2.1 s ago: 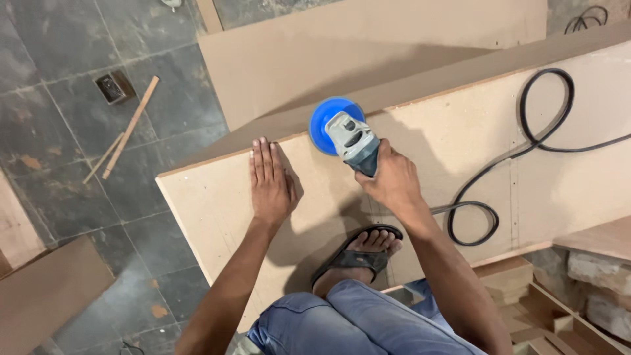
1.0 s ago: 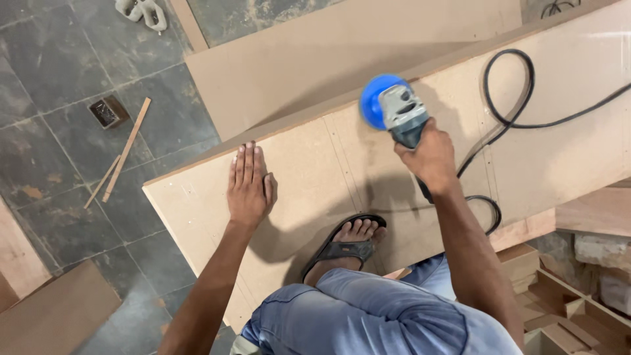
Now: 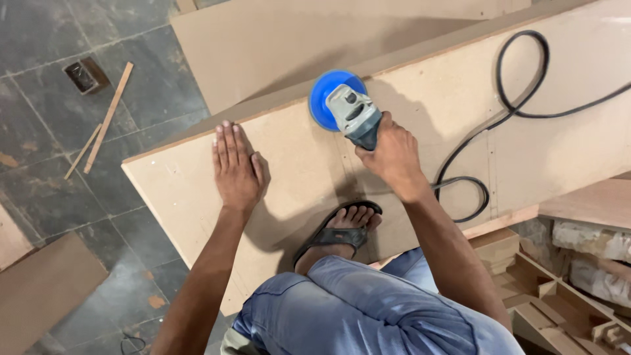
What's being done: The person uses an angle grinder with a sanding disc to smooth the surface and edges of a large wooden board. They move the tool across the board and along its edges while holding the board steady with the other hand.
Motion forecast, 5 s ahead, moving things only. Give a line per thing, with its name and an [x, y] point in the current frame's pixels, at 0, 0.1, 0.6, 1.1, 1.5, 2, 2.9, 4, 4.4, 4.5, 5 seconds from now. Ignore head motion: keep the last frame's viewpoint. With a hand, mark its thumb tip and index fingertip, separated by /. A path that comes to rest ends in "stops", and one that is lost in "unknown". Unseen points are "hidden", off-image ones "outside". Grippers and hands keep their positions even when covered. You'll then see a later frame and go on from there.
corded angle grinder with blue sanding disc: [359, 120] [372, 118] [402, 110] [296, 135] [368, 120] [415, 102] [386, 112] [329, 123] [410, 110] [423, 108] [321, 128]
left hand: [255, 155]/[234, 127] [267, 152]/[250, 123] [283, 153]/[273, 121] [232, 171]/[210, 144] [265, 154]/[243, 124] [288, 147]/[271, 115] [271, 149]/[252, 120] [250, 165]/[227, 138] [310, 148]/[295, 117] [314, 147]/[301, 115] [266, 158]/[246, 130]
right hand: [359, 150]/[383, 125] [370, 147]/[396, 123] [394, 135]/[421, 117] [311, 162]/[325, 133] [367, 150]/[392, 124] [403, 129]/[432, 114] [382, 141]/[409, 118] [339, 155]/[358, 126] [405, 137]/[433, 118] [410, 134]/[440, 117] [333, 155]/[349, 126]

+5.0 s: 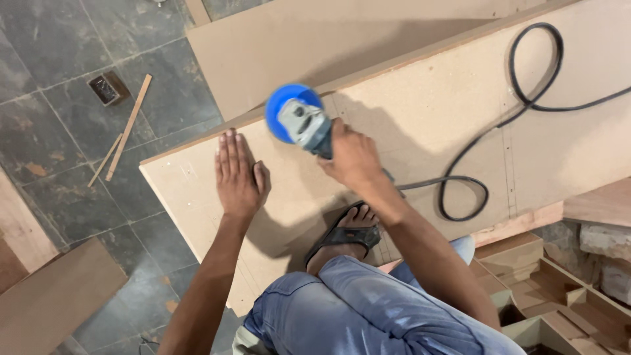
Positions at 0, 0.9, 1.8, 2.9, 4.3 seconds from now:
corded angle grinder with blue sanding disc: [314, 132] [397, 93] [205, 126] [463, 29] [341, 64]
left hand: [259, 163]/[239, 135] [247, 165]/[224, 139] [232, 183]/[194, 180] [237, 175]/[197, 177] [184, 182]/[169, 178]
right hand: [326, 158]/[341, 130] [380, 110]/[392, 84] [187, 137]/[207, 134] [444, 54]/[465, 45] [338, 93]/[341, 66]

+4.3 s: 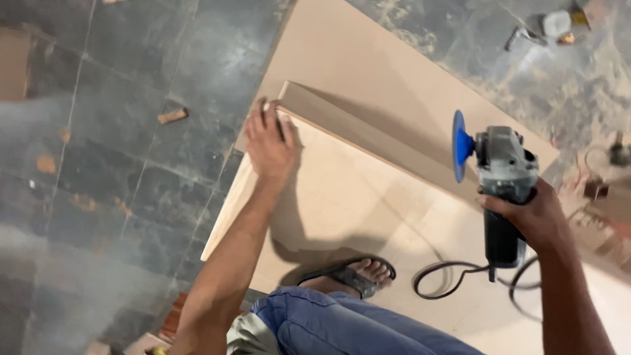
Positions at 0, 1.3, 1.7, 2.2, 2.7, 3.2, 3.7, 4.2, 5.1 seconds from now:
corded angle grinder with blue sanding disc: [505, 189] [447, 83] [474, 57] outside [380, 37] [360, 56] stops
left hand: [288, 122]/[274, 102] [328, 144]/[314, 122] [330, 121]/[318, 102] [320, 117]/[314, 115] [303, 144]/[287, 131] [303, 159]/[284, 144] stops
right hand: [485, 203]/[496, 186] [443, 71]/[447, 60] [494, 29]/[476, 47] [533, 34]/outside [394, 73]/[381, 25] [367, 90]/[351, 51] [366, 93]/[348, 52] [368, 95]/[347, 51] [370, 90]/[348, 49]

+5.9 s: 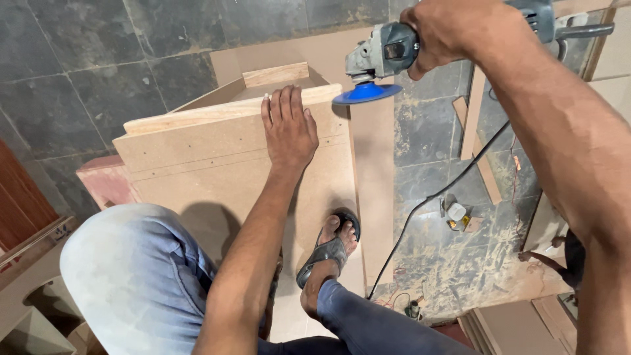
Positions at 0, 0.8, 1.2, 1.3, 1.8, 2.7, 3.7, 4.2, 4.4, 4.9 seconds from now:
corded angle grinder with blue sanding disc: [424, 43] [426, 49] [412, 51] [411, 53] [429, 41] [415, 59] [404, 45] [398, 42] [398, 46] [405, 80]
left hand: [309, 114]/[296, 88] [306, 122]/[293, 95] [306, 124]/[293, 97] [306, 125]/[293, 98] [305, 126]/[291, 100] [299, 121]/[286, 96] [296, 111]/[283, 87] [288, 109]/[272, 87] [287, 108]/[272, 86] [304, 113]/[301, 92]
right hand: [415, 80]/[415, 32] [426, 80]/[421, 35] [410, 82]/[401, 41] [409, 84]/[400, 42] [423, 73]/[413, 28] [409, 85]/[406, 44] [393, 69]/[394, 30] [390, 70]/[385, 31] [391, 73]/[387, 34] [392, 90]/[398, 75]

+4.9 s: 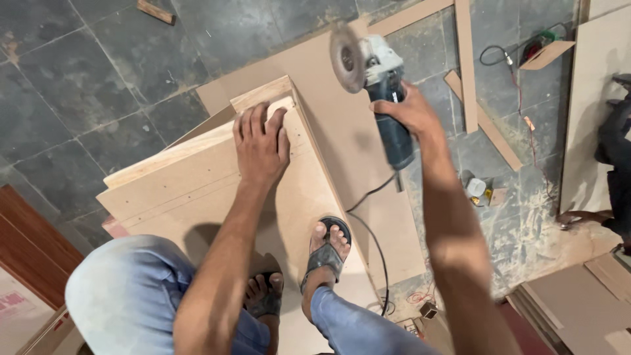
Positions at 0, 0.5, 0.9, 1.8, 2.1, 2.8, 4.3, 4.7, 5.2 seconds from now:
corded angle grinder with blue sanding disc: [386, 97] [398, 124] [399, 109] [369, 97] [368, 96] [371, 93] [412, 150] [427, 117] [401, 98]
left hand: [284, 128]/[282, 108] [281, 138]/[266, 116] [284, 145]/[270, 124] [281, 142]/[267, 120] [281, 141]/[267, 120] [275, 135]/[260, 114] [289, 148]/[266, 122] [300, 162]/[272, 136] [302, 160]/[275, 135]
right hand: [373, 107]/[380, 91] [408, 116]/[395, 121] [395, 97]/[395, 103] [368, 122]/[359, 84] [365, 118]/[357, 80] [364, 116]/[358, 79] [414, 146]/[405, 145] [408, 114]/[414, 110] [382, 123]/[401, 95]

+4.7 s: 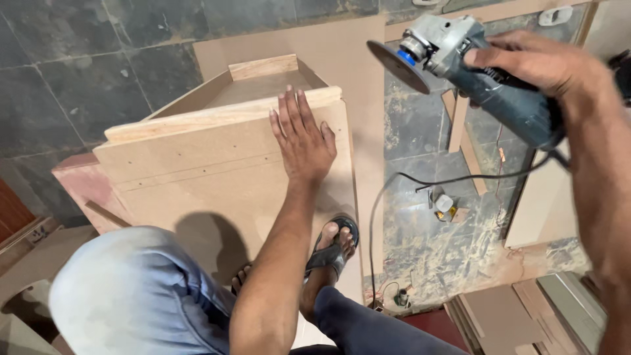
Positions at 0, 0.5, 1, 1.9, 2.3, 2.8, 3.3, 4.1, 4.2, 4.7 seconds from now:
corded angle grinder with blue sanding disc: [483, 77] [458, 50] [412, 48] [415, 59] [442, 42] [461, 80] [485, 132] [538, 132] [505, 118] [402, 117]
left hand: [325, 124]/[297, 91] [328, 122]/[301, 91] [308, 115]/[282, 93] [302, 110]/[277, 89] [304, 105]/[274, 82] [311, 100]/[306, 75] [311, 71]/[326, 46] [280, 82]/[295, 56] [277, 84]/[292, 60] [249, 37]/[260, 3]
right hand: [463, 70]/[464, 69] [433, 78]/[454, 48] [404, 82]/[411, 47] [400, 92]/[415, 53] [431, 67]/[448, 36] [438, 98]/[457, 72] [479, 129]/[477, 122] [502, 151]/[543, 134] [475, 140]/[502, 127] [388, 120]/[400, 110]

